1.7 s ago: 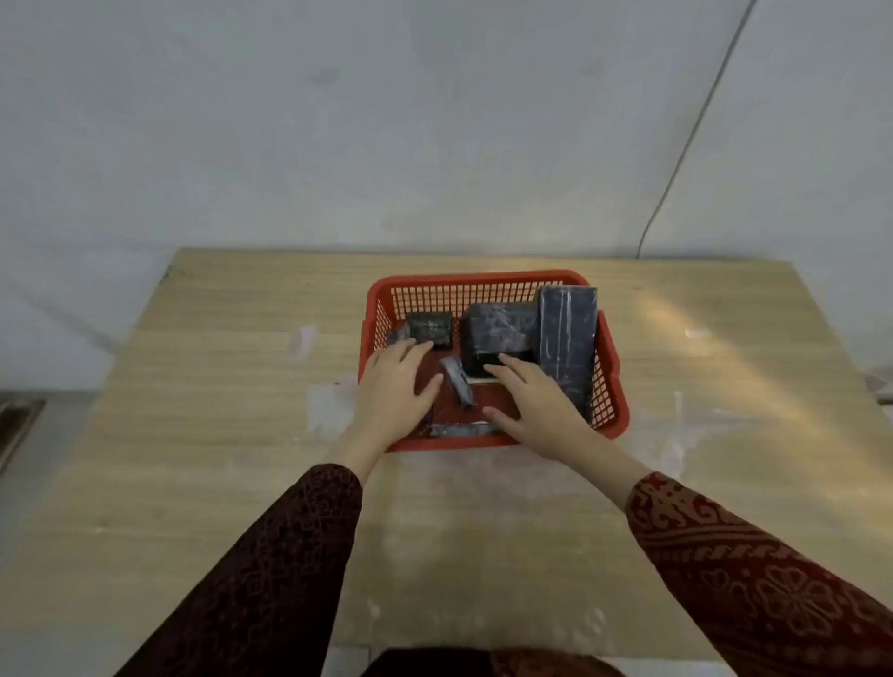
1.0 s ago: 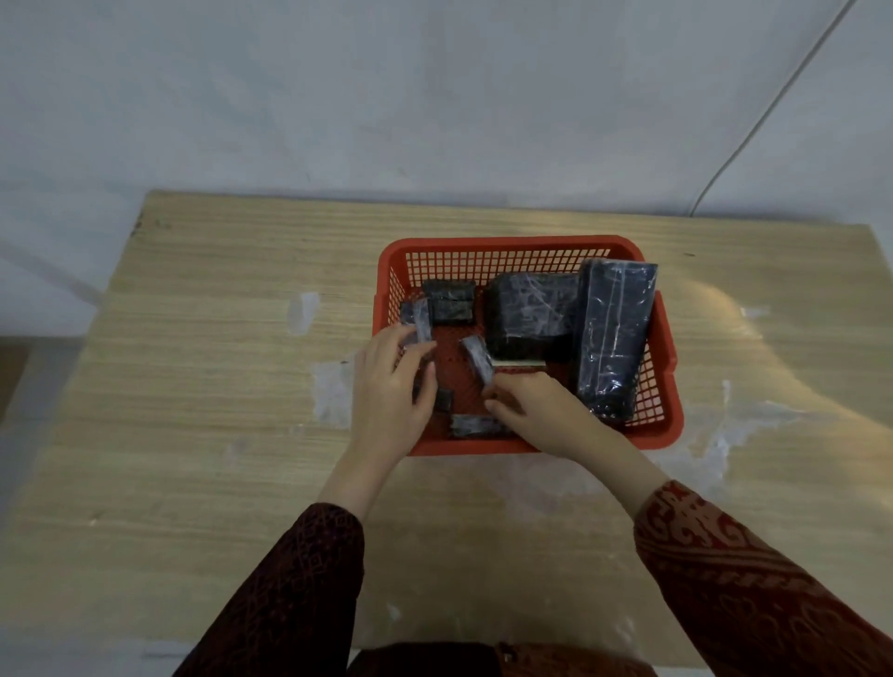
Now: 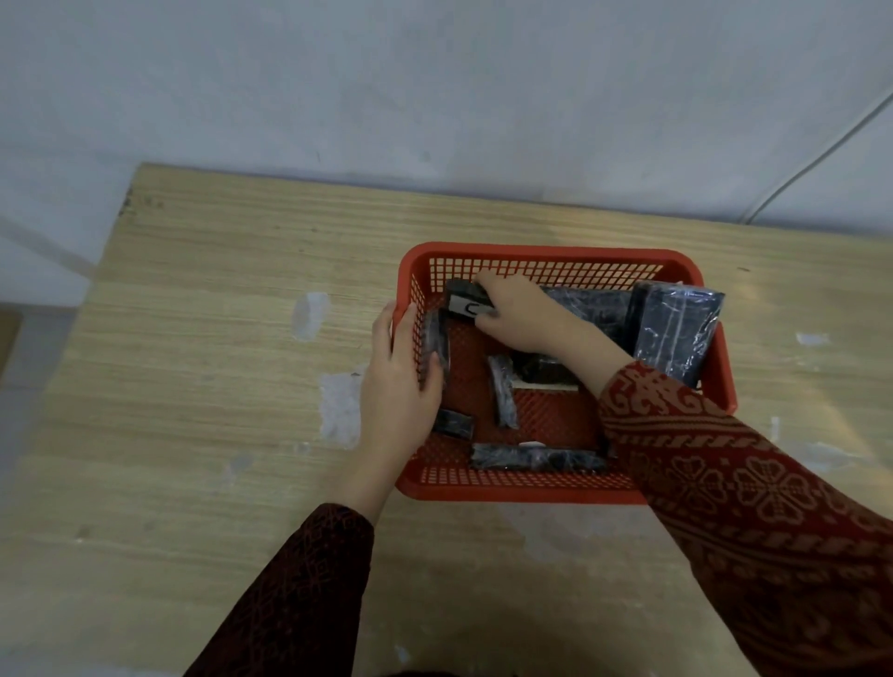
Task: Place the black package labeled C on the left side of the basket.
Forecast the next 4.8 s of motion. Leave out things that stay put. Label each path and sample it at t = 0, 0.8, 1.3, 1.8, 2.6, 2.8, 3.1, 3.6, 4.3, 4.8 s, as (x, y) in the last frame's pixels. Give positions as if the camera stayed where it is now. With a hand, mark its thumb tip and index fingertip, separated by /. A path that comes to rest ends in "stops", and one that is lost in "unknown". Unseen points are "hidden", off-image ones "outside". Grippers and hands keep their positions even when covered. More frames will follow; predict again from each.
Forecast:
small boxy black package labeled C: (470, 299) (469, 305) (462, 314) stops
flat black package labeled C: (435, 335) (435, 335) (435, 335) (435, 335) (445, 373) (461, 361) (455, 352) stops
left hand: (432, 352)/(412, 302) (430, 351)/(412, 302) (430, 351)/(411, 302) (431, 349)/(411, 302) (410, 336)/(397, 298) (406, 336)/(398, 298) (403, 341)/(397, 297) (406, 340)/(397, 296) (412, 340)/(398, 298) (415, 340)/(398, 297)
right hand: (477, 315)/(478, 302) (481, 301)/(493, 287) (485, 309)/(497, 286) (482, 343)/(473, 309) (460, 353)/(451, 341) (485, 358)/(480, 337) (478, 351)/(479, 330) (485, 337)/(487, 324) (490, 359)/(495, 334) (487, 374)/(488, 332)

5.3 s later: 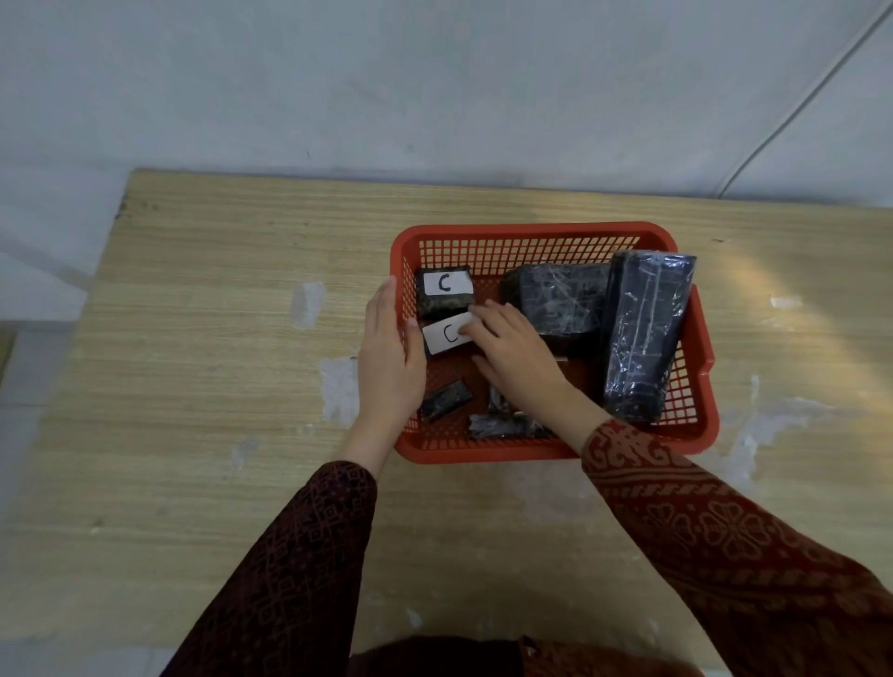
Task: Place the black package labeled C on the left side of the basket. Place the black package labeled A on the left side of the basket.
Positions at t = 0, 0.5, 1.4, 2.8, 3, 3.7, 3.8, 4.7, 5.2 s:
small thin black package labeled A: (497, 398) (497, 398) (497, 366) (441, 381) (447, 379) (433, 384) stops
small short black package labeled A: (446, 399) (446, 399) (446, 399) (446, 399) (446, 399) (456, 410) (455, 410) (488, 361) (495, 367)
left hand: (410, 315)/(390, 276) (409, 314)/(389, 275) (413, 317)/(392, 276) (412, 314)/(389, 274) (412, 317)/(389, 276) (402, 317)/(389, 276) (410, 320)/(389, 275) (427, 380)/(411, 325) (425, 382)/(410, 326)
right hand: (487, 362)/(470, 336) (479, 341)/(472, 323) (491, 378)/(508, 352) (461, 355)/(432, 356) (473, 356)/(450, 356) (462, 388)/(460, 369) (465, 410)/(472, 376) (478, 359)/(485, 353) (473, 344)/(468, 355)

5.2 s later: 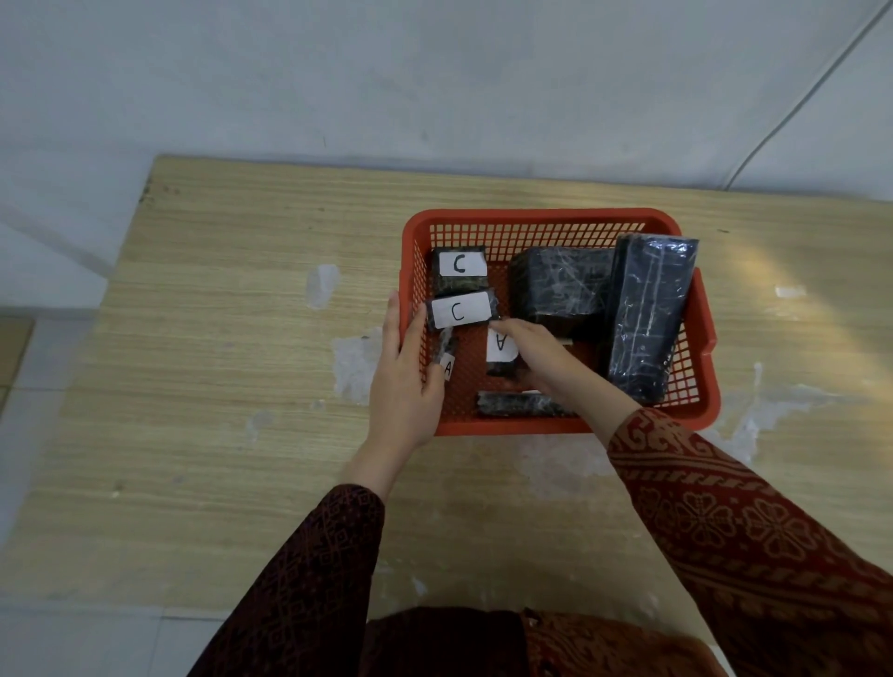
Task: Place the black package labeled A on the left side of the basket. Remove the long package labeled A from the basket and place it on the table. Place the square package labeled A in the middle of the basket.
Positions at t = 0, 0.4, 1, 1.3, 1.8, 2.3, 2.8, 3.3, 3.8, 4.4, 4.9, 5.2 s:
small short black package labeled A: (502, 346) (493, 353) (462, 366) (459, 359) (462, 362) stops
long wide black package labeled A: (649, 317) (649, 317) (649, 317) (649, 317) (649, 317) (651, 294) (677, 278) (807, 361) (758, 381) (792, 369) stops
large square black package labeled A: (561, 289) (561, 289) (561, 289) (561, 289) (561, 289) (561, 289) (561, 289) (561, 289) (561, 289) (561, 289) (576, 276) (607, 266)
left hand: (434, 356)/(421, 302) (432, 357)/(419, 303) (432, 357)/(418, 304) (434, 358)/(420, 304) (499, 363)/(497, 338) (589, 389)/(585, 390) (593, 392)/(586, 407) (654, 386)/(649, 385) (659, 391)/(646, 415) (592, 344)/(599, 328) (559, 301)/(542, 254) (582, 241)/(567, 231)
right hand: (481, 322)/(477, 335) (482, 359)/(491, 346) (455, 354)/(481, 328) (436, 360)/(471, 338) (605, 361)/(608, 348) (585, 347)/(656, 275) (649, 327)/(695, 257) (823, 362)/(826, 343) (778, 383)/(782, 365) (637, 327)/(637, 278) (618, 314)/(633, 258) (647, 295)/(662, 229)

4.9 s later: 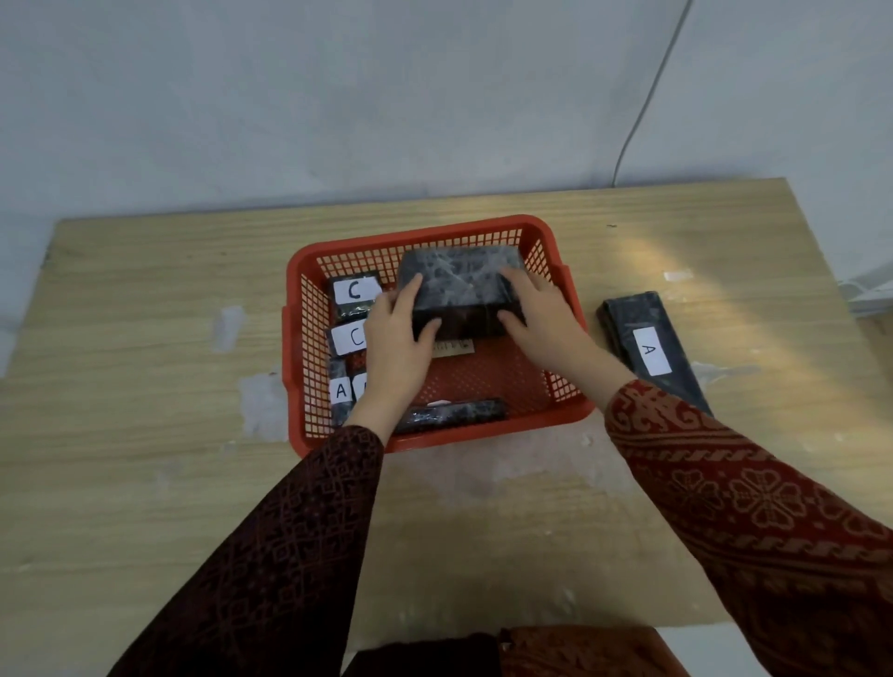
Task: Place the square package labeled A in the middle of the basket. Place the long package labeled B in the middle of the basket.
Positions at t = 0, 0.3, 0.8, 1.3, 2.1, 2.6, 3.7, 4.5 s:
large square black package labeled A: (462, 289) (477, 278) (463, 300) (454, 289) stops
long thin black package labeled B: (449, 415) (449, 415) (449, 415) (449, 415) (449, 415) (441, 414) (463, 352) (470, 360)
left hand: (437, 317)/(417, 274) (426, 261)/(424, 251) (429, 286)/(412, 275) (439, 301)/(399, 247) (411, 298)/(399, 277) (409, 412)/(413, 388) (410, 368)/(415, 362) (544, 427)/(528, 398)
right hand: (498, 321)/(505, 266) (510, 302)/(514, 238) (499, 286)/(509, 255) (476, 306)/(501, 239) (486, 397)/(474, 378) (483, 412)/(473, 401) (511, 347)/(523, 338) (643, 382)/(643, 367)

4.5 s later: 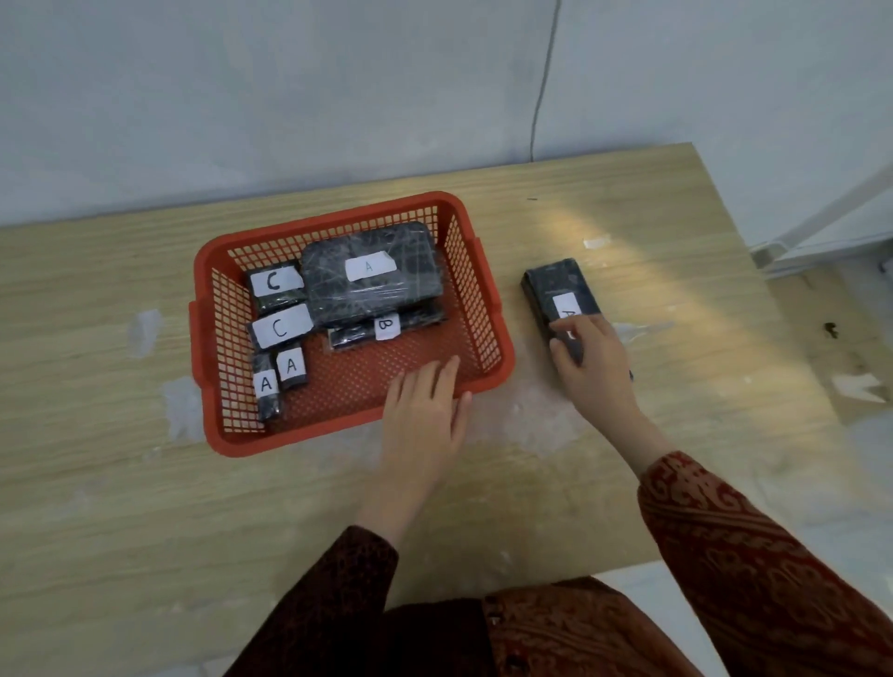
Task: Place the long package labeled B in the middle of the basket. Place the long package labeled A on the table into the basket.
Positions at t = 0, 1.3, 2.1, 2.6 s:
long wide black package labeled A: (571, 315) (544, 283) (395, 368) (395, 366)
left hand: (462, 395)/(449, 370) (505, 248)/(477, 212) (362, 383)/(329, 376) (360, 380)/(328, 363)
right hand: (556, 343)/(555, 329) (609, 315)/(610, 308) (432, 348)/(450, 322) (434, 346)/(446, 325)

